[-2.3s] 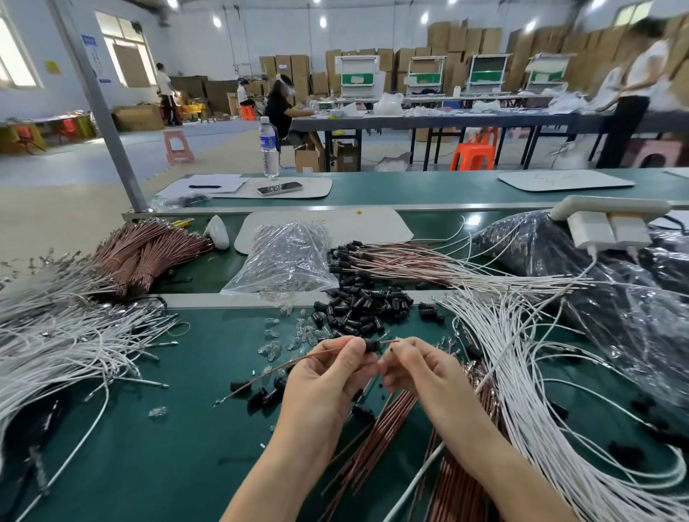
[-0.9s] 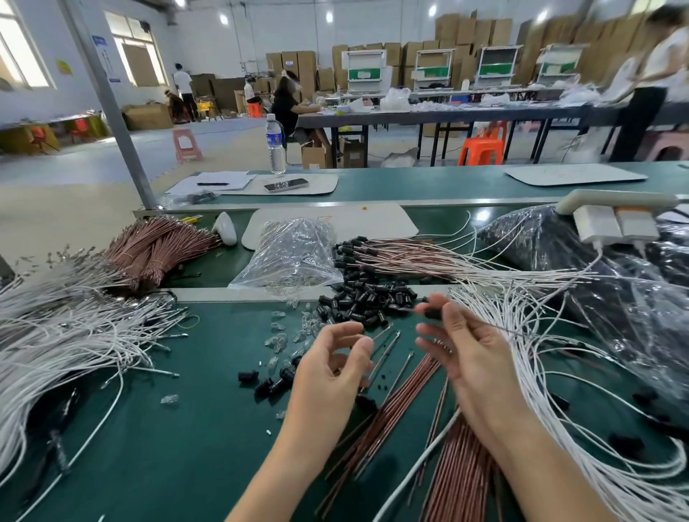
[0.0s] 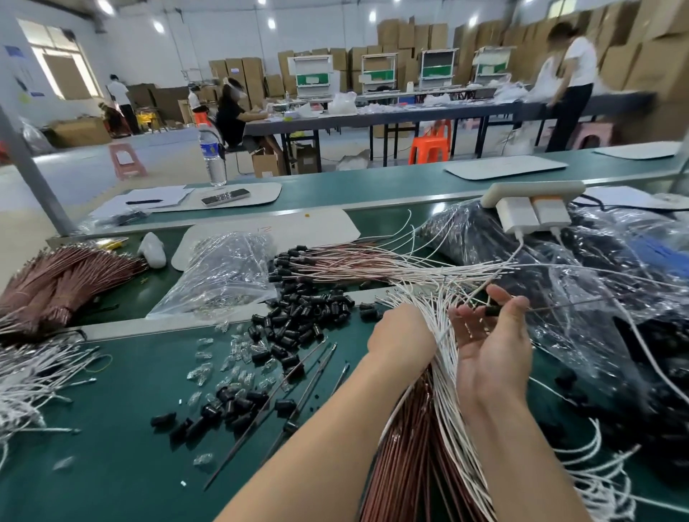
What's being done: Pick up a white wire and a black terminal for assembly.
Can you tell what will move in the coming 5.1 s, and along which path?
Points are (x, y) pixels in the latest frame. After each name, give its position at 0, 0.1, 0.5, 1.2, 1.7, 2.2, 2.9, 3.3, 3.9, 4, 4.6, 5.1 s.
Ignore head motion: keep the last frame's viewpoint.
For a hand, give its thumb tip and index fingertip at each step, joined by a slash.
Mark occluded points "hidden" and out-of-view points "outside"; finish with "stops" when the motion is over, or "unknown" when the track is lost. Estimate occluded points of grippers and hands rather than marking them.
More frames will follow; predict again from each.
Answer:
brown wire: (538, 309) (540, 304) (499, 313) (414, 322) (403, 323) (380, 322) (371, 337) (373, 338) (368, 343) (372, 340) (346, 347) (319, 348)
black terminal sleeve: (493, 310) (490, 306) (461, 296) (384, 322) (374, 322) (345, 341) (336, 348) (343, 345) (309, 368) (308, 372) (291, 364) (253, 359)
white wire: (431, 323) (436, 323) (316, 258) (185, 392) (190, 398) (188, 404) (192, 406) (191, 399) (197, 407) (212, 408) (312, 356) (350, 328)
left hand: (418, 334)/(414, 341) (422, 334)/(416, 344) (251, 231)/(261, 237) (284, 370)/(289, 344) (277, 363)/(285, 360) (280, 366)/(291, 352) (284, 368)/(292, 351) (294, 370)/(302, 352) (315, 387)/(314, 348) (312, 375)/(315, 354) (284, 376)/(294, 354) (243, 368)/(258, 347)
right hand: (520, 297)/(487, 287) (513, 289)/(486, 284) (480, 286)/(455, 287) (396, 315)/(377, 312) (388, 318)/(367, 316) (356, 325)/(336, 336) (346, 335)/(327, 347) (350, 333)/(333, 350) (314, 352)/(304, 354) (313, 356)/(308, 360) (399, 306)/(388, 316) (480, 281)/(467, 291)

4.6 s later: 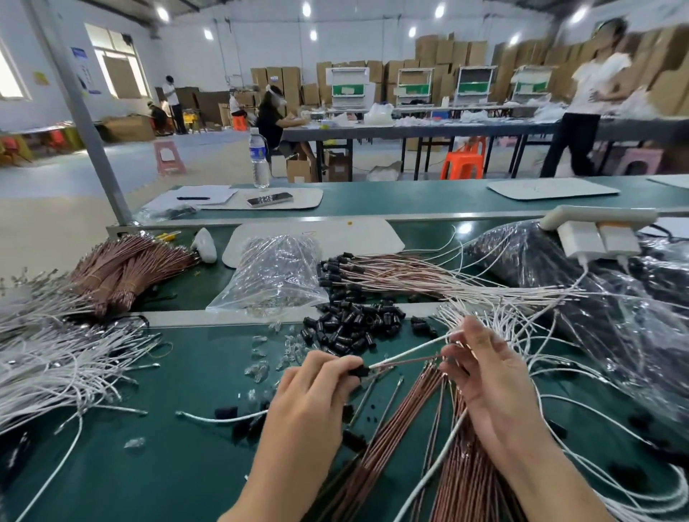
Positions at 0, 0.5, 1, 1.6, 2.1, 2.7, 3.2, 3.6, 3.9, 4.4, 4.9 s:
brown wire: (415, 360) (385, 357) (368, 319) (459, 352) (453, 354) (443, 355) (444, 367) (448, 349) (446, 350) (484, 343) (452, 353)
black terminal sleeve: (358, 370) (320, 361) (310, 345) (387, 353) (387, 364) (395, 364) (391, 368) stops
white wire: (379, 365) (417, 340) (372, 317) (437, 345) (427, 346) (433, 357) (433, 362) (438, 359) (435, 358) (453, 356) (442, 356)
left hand: (354, 382)/(359, 361) (312, 369)/(322, 349) (308, 358)/(316, 345) (341, 370)/(349, 368) (351, 386)/(369, 367) (355, 376)/(367, 381) (355, 380)/(366, 378) (358, 385)/(365, 382) (358, 386)/(365, 383) (362, 391)/(369, 389) (358, 387)/(365, 385)
right hand: (470, 323)/(458, 332) (558, 305)/(541, 314) (425, 333)/(397, 351) (419, 339)/(404, 333) (398, 351)/(382, 349) (383, 368)/(384, 351) (374, 376)/(379, 357) (371, 377)/(380, 360) (370, 380)/(379, 361) (368, 383)/(374, 364) (364, 383)/(369, 364)

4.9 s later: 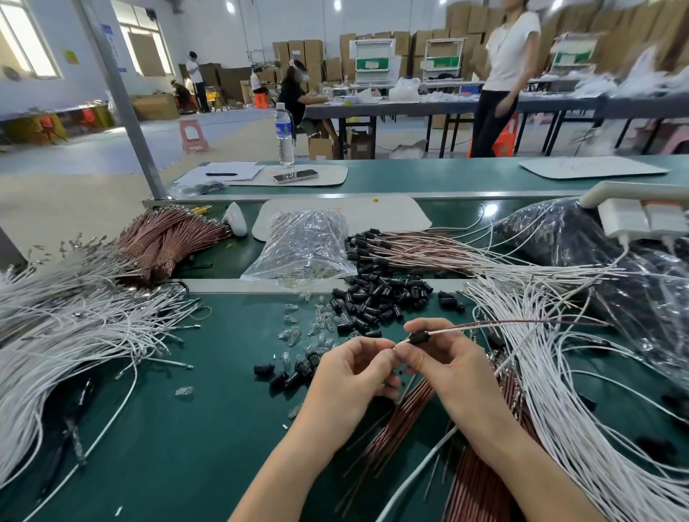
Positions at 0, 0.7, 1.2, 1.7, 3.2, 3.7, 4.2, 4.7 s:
brown wire: (484, 324) (476, 325) (490, 331) (499, 335) (487, 339) (486, 340) (487, 341) (464, 332)
black terminal sleeve: (419, 337) (420, 336) (436, 331) (446, 324) (441, 327) (440, 329) (435, 331) (419, 324)
white wire: (474, 327) (470, 327) (484, 332) (494, 338) (481, 340) (484, 340) (481, 340) (464, 333)
small clear plastic insert: hidden hidden hidden (364, 298) (405, 331) (407, 333) (399, 335) (387, 330)
left hand: (389, 353)/(396, 352) (389, 352)/(396, 353) (310, 313)/(306, 306) (366, 299)/(373, 293) (399, 339)/(406, 323) (401, 342)/(407, 326) (401, 349)/(402, 329) (393, 343)/(395, 327)
right hand: (395, 349)/(402, 331) (400, 345)/(391, 331) (416, 337)/(402, 345) (424, 326)/(416, 330) (419, 328)/(408, 328) (416, 332)/(404, 330) (411, 334)/(396, 334) (429, 316)/(407, 319)

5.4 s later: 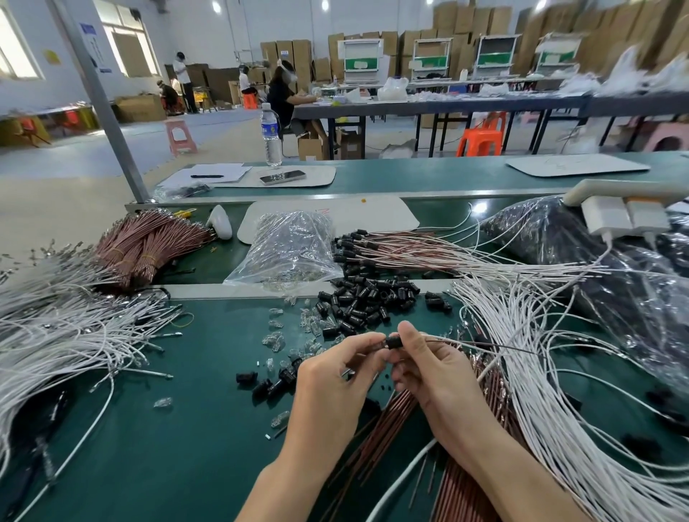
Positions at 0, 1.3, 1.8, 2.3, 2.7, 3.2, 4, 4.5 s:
brown wire: (463, 343) (453, 339) (456, 344) (456, 344) (455, 342) (449, 343) (412, 255) (424, 259)
black terminal sleeve: (394, 341) (371, 341) (363, 339) (361, 343) (361, 336) (359, 338) (332, 258) (358, 259)
white wire: (458, 342) (447, 342) (451, 344) (445, 345) (450, 342) (444, 344) (412, 259) (429, 262)
left hand: (384, 358)/(387, 332) (381, 344)/(377, 329) (384, 335)/(371, 343) (378, 341)/(367, 358) (382, 339)/(370, 345) (374, 336)/(358, 364) (313, 246)/(355, 274) (344, 218)/(336, 233)
right hand: (402, 325)/(383, 343) (400, 333)/(387, 335) (395, 335)/(384, 335) (400, 338)/(383, 342) (403, 334)/(386, 337) (401, 331)/(377, 339) (491, 234)/(453, 254) (459, 261)/(467, 273)

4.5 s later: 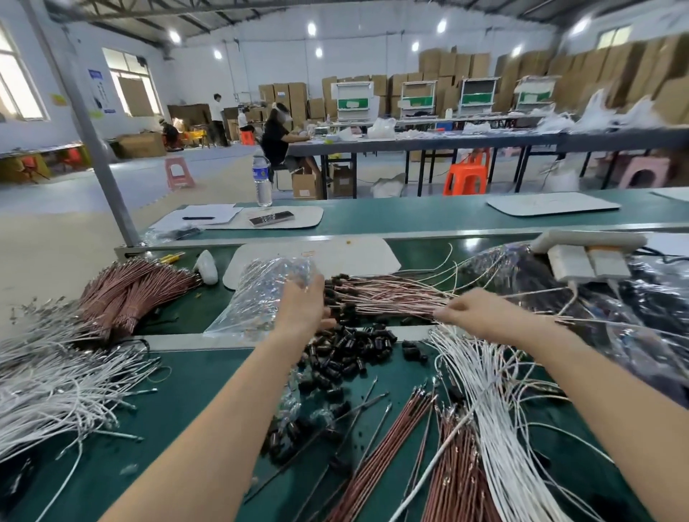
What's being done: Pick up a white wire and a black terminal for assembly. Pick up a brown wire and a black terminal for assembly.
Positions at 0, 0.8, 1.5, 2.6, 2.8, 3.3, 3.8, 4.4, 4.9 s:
brown wire: hidden (365, 404) (362, 378) (306, 371) (295, 377) (297, 378) (296, 378) (336, 393) (345, 413)
black terminal sleeve: hidden hidden (422, 352) (399, 356) (391, 360) (385, 365) (382, 364) (362, 388) (360, 402)
left hand: (320, 272)/(314, 284) (357, 418)/(335, 422) (358, 379)/(351, 389) (303, 373)/(311, 363) (301, 374)/(309, 367) (308, 378)/(314, 369) (310, 383)/(315, 370) (341, 399)/(346, 380) (350, 413)/(359, 404)
right hand: (432, 312)/(441, 322) (430, 364)/(428, 361) (418, 353)/(419, 334) (401, 364)/(396, 348) (398, 369)/(389, 354) (391, 369)/(378, 359) (386, 375)/(381, 360) (363, 393)/(356, 373) (364, 394)/(347, 392)

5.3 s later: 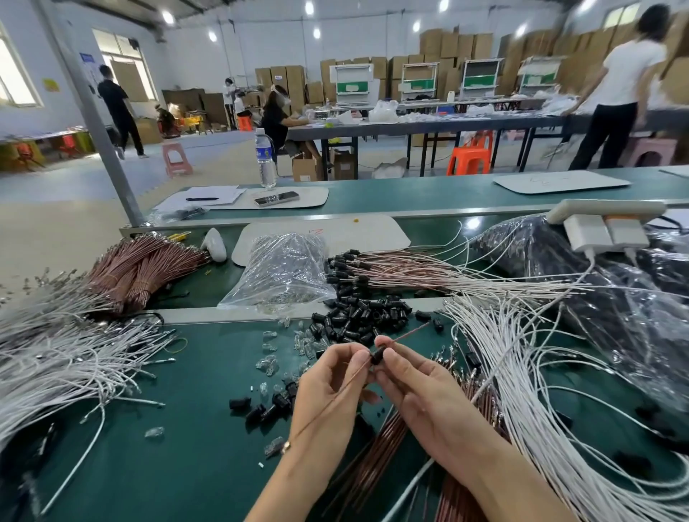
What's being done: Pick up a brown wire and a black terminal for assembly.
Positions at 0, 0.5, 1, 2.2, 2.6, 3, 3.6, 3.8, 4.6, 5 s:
brown wire: (355, 376) (349, 374) (351, 389) (352, 370) (351, 374) (367, 347) (400, 337) (383, 334) (456, 323) (524, 321)
black terminal sleeve: (378, 355) (375, 356) (372, 360) (382, 350) (373, 358) (396, 342) (395, 336) (392, 341) (488, 314) (548, 315)
left hand: (366, 354)/(378, 359) (359, 353)/(374, 357) (358, 351)/(368, 359) (375, 353)/(389, 358) (358, 356)/(378, 374) (346, 345)/(357, 357) (385, 343)/(388, 342) (386, 346)/(389, 342) (387, 378)/(389, 377) (475, 357)/(464, 372)
right hand: (382, 361)/(370, 345) (379, 364)/(369, 341) (376, 367)/(367, 347) (383, 362)/(379, 339) (375, 364)/(366, 347) (401, 350)/(393, 333) (402, 348)/(400, 335) (398, 354)/(395, 337) (494, 317)/(490, 294) (549, 316)/(554, 296)

